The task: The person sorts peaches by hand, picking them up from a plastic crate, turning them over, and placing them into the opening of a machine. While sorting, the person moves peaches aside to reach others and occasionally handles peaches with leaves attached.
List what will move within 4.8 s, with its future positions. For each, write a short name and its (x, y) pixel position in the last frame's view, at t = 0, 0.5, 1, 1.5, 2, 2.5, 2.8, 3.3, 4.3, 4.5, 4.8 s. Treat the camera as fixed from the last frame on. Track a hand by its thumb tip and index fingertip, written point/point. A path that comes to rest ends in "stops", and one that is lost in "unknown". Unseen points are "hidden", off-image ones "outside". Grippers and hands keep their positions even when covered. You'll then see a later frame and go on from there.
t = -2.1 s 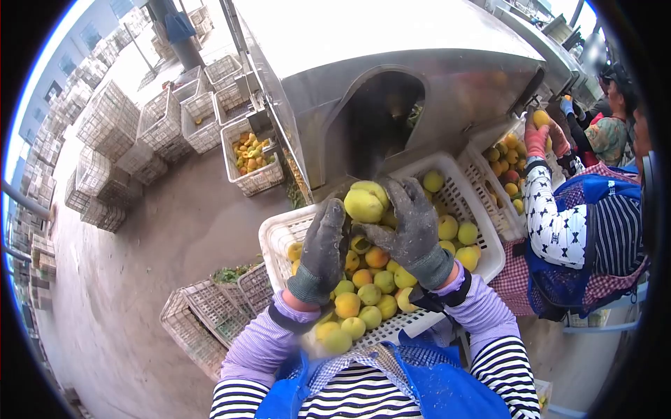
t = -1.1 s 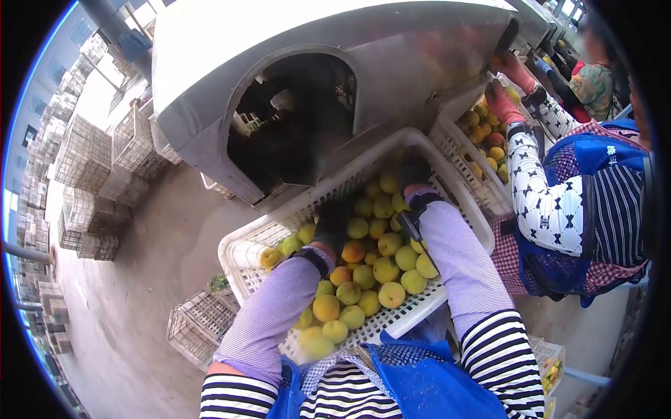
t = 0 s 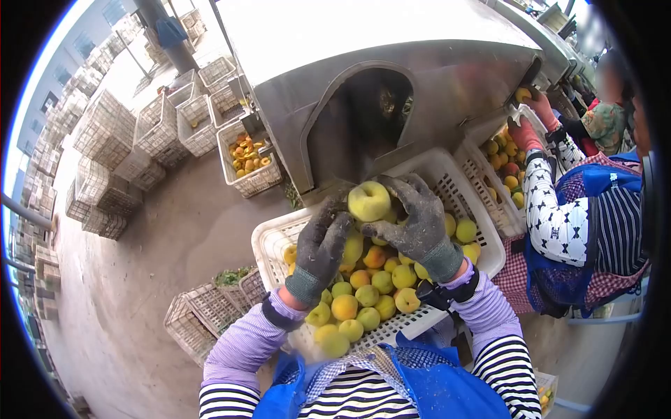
yellow-green peach: (350, 247) (329, 221) (340, 142) hidden hidden hidden hidden hidden hidden hidden hidden
yellow-green peach: hidden hidden hidden hidden (398, 223) (380, 239) (365, 232) (346, 157) hidden hidden hidden
yellow-green peach: hidden hidden hidden hidden (371, 246) (353, 268) (350, 259) (333, 259) (336, 119) hidden hidden
left hand: (345, 219)/(344, 193) (331, 235)/(330, 209) (317, 216)/(329, 207) (385, 245)/(385, 224) (369, 231)/(373, 220) (377, 269)/(361, 216) (383, 261)/(348, 214) (337, 228)/(323, 206) (338, 220)/(339, 204) (405, 249)/(392, 222) (436, 258)/(437, 235)
right hand: (366, 226)/(383, 183) (337, 206)/(353, 143) (328, 147)/(338, 119) (427, 217)/(434, 196) (412, 243)/(395, 199) (385, 277)/(392, 215) (356, 267)/(377, 207) (335, 169)/(355, 135) (335, 141)/(346, 109) (412, 191)/(416, 174) (464, 264)/(458, 244)

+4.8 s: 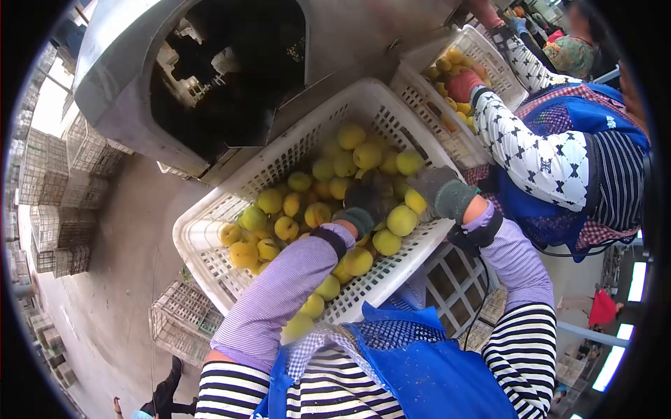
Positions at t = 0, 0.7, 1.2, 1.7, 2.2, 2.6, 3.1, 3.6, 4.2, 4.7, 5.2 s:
yellow peach: (417, 199) (252, 270) (239, 230) (187, 112) hidden hidden hidden hidden hidden hidden hidden
yellow-green peach: hidden (272, 287) (261, 266) (231, 235) (215, 193) (221, 106) hidden hidden hidden hidden hidden
yellow peach: hidden hidden hidden hidden hidden hidden hidden (343, 206) (247, 172) (222, 117) hidden
yellow-green peach: hidden hidden hidden hidden hidden hidden hidden (297, 244) (247, 262) (235, 251) (235, 211)
left hand: (389, 205)/(385, 177) (262, 261)/(282, 215) (255, 227)/(260, 206) (226, 226)/(221, 190) (199, 206)/(209, 181) (200, 198)/(221, 183) (317, 223)/(314, 203) (307, 207)/(302, 203) (208, 202)/(243, 174) (231, 234)/(216, 194) (226, 221)/(213, 175)
right hand: (424, 209)/(413, 186) (295, 279)/(277, 183) (284, 233)/(283, 162) (225, 125)/(234, 80) (229, 223)/(220, 136) (220, 130)/(222, 73) (358, 207)/(356, 196) (342, 217)/(338, 190) (242, 216)/(257, 125) (214, 139)/(223, 80) (249, 245)/(234, 169)

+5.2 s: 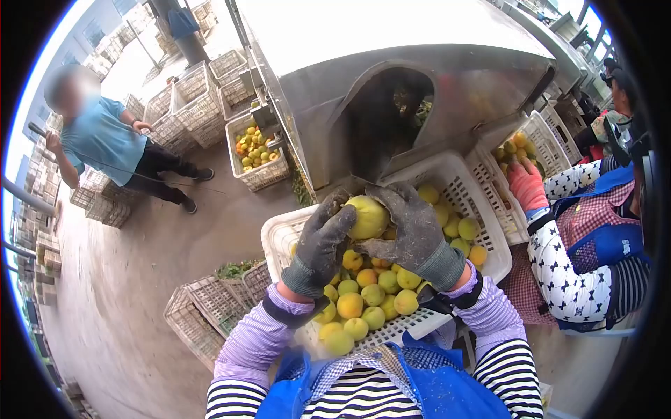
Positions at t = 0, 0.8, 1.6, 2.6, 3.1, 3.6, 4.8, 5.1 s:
yellow-green peach: (365, 217) (364, 153) hidden hidden hidden hidden hidden hidden
yellow-orange peach: hidden hidden (401, 239) (389, 164) (355, 129) hidden hidden hidden
yellow peach: hidden hidden hidden (361, 220) (338, 212) (368, 172) hidden hidden
yellow peach: hidden hidden hidden hidden hidden hidden (374, 224) (387, 220)
left hand: (361, 220)/(356, 187) (345, 206)/(349, 192) (380, 241)/(376, 238) (354, 204)/(356, 186) (344, 216)/(337, 190) (343, 183)/(361, 180) (363, 250)/(360, 242) (371, 233)/(374, 215)
right hand: (362, 246)/(373, 188) (356, 165)/(375, 130) (408, 251)/(399, 234) (369, 193)/(397, 145) (347, 147)/(359, 114) (358, 194)/(377, 147) (374, 224)/(371, 208) (397, 234)/(391, 204)

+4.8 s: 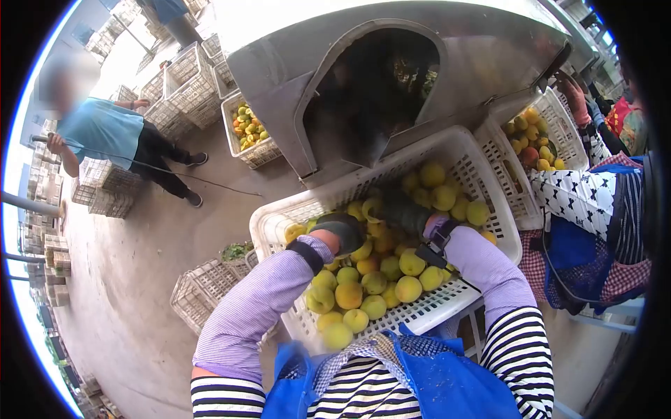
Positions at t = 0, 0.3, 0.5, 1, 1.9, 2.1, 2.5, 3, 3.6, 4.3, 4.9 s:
yellow peach: (373, 209) (383, 217) (388, 226) (349, 121) hidden hidden hidden hidden hidden hidden hidden
yellow-orange peach: (360, 247) (360, 259) (364, 262) (331, 229) (347, 93) hidden hidden hidden hidden hidden hidden
red-blushed peach: hidden hidden hidden hidden hidden hidden (380, 234) (377, 234) (353, 121) hidden hidden
yellow peach: hidden hidden hidden hidden hidden hidden (349, 241) (345, 271) (330, 229) (363, 168) hidden
left hand: (360, 241)/(357, 231) (365, 231)/(369, 208) (362, 240)/(364, 211) (336, 234)/(327, 197) (361, 222)/(350, 205) (376, 246)/(367, 231) (358, 219)/(356, 222) (351, 247)/(360, 220) (333, 215)/(330, 185) (302, 181)/(344, 178) (382, 226)/(383, 210)
right hand: (373, 210)/(370, 191) (393, 235)/(389, 196) (383, 252)/(398, 194) (341, 138)/(357, 99) (350, 112)/(364, 88) (384, 201)/(391, 188) (379, 245)/(374, 234) (368, 262)/(381, 200) (338, 135)/(361, 94) (354, 194)/(376, 135) (396, 187)/(395, 180)

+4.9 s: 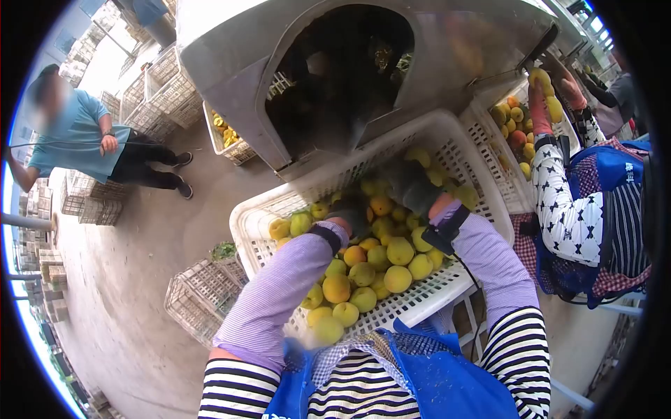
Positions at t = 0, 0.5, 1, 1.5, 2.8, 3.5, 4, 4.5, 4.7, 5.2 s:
yellow-green peach: hidden (383, 185) (374, 253) (352, 250) (308, 86) hidden hidden hidden hidden hidden
yellow-orange peach: hidden hidden (334, 277) (328, 269) (308, 236) (336, 239) (364, 210) (306, 48) hidden hidden
yellow peach: hidden hidden hidden hidden hidden hidden hidden (414, 200) (414, 189) (411, 181)
left hand: (366, 219)/(368, 202) (376, 222)/(375, 206) (341, 245)/(348, 220) (357, 270)/(327, 227) (312, 243)/(304, 211) (317, 240)/(329, 211) (298, 217)/(315, 195) (349, 216)/(337, 189) (393, 216)/(380, 188) (396, 216)/(396, 209)
right hand: (378, 179)/(377, 172) (384, 205)/(377, 180) (386, 262)/(364, 205) (355, 289)/(375, 215) (310, 158)/(337, 99) (341, 270)/(347, 216) (347, 235)/(371, 182) (370, 140)/(383, 122) (420, 183)/(420, 170) (407, 199)/(411, 167)

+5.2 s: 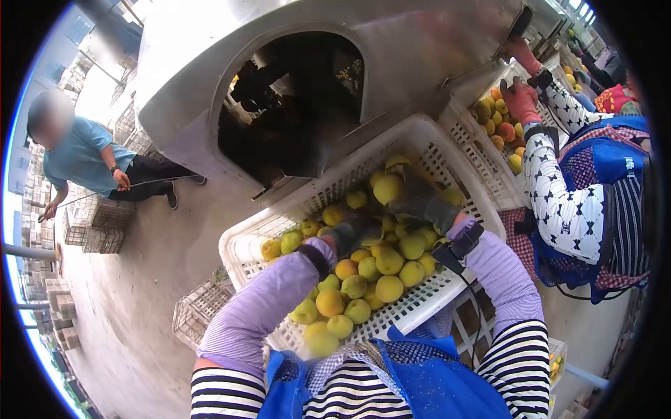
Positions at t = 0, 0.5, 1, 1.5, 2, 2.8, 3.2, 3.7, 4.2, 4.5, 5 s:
yellow peach: (388, 188) (327, 262) (319, 234) (254, 91) hidden hidden hidden hidden hidden hidden hidden
yellow-green peach: hidden (317, 291) (312, 270) (277, 233) (295, 247) (261, 71) hidden hidden hidden hidden hidden
yellow peach: hidden hidden hidden hidden hidden (387, 186) (396, 170) (344, 231) (331, 243) (305, 183) hidden
left hand: (379, 224)/(381, 217) (310, 267)/(313, 245) (298, 254)/(300, 230) (278, 252)/(273, 221) (272, 246)/(305, 226) (294, 229)/(306, 215) (369, 210)/(365, 211) (352, 250)/(328, 203) (326, 259)/(324, 212) (276, 236)/(280, 198) (290, 238)/(291, 213)
right hand: (387, 207)/(389, 173) (335, 281)/(336, 222) (326, 252)/(337, 195) (273, 188)/(289, 120) (295, 264)/(304, 200) (357, 151)/(369, 118) (389, 186)/(397, 155) (355, 258)/(359, 202) (339, 279)/(355, 211) (301, 213)/(318, 144) (376, 165)/(379, 149)

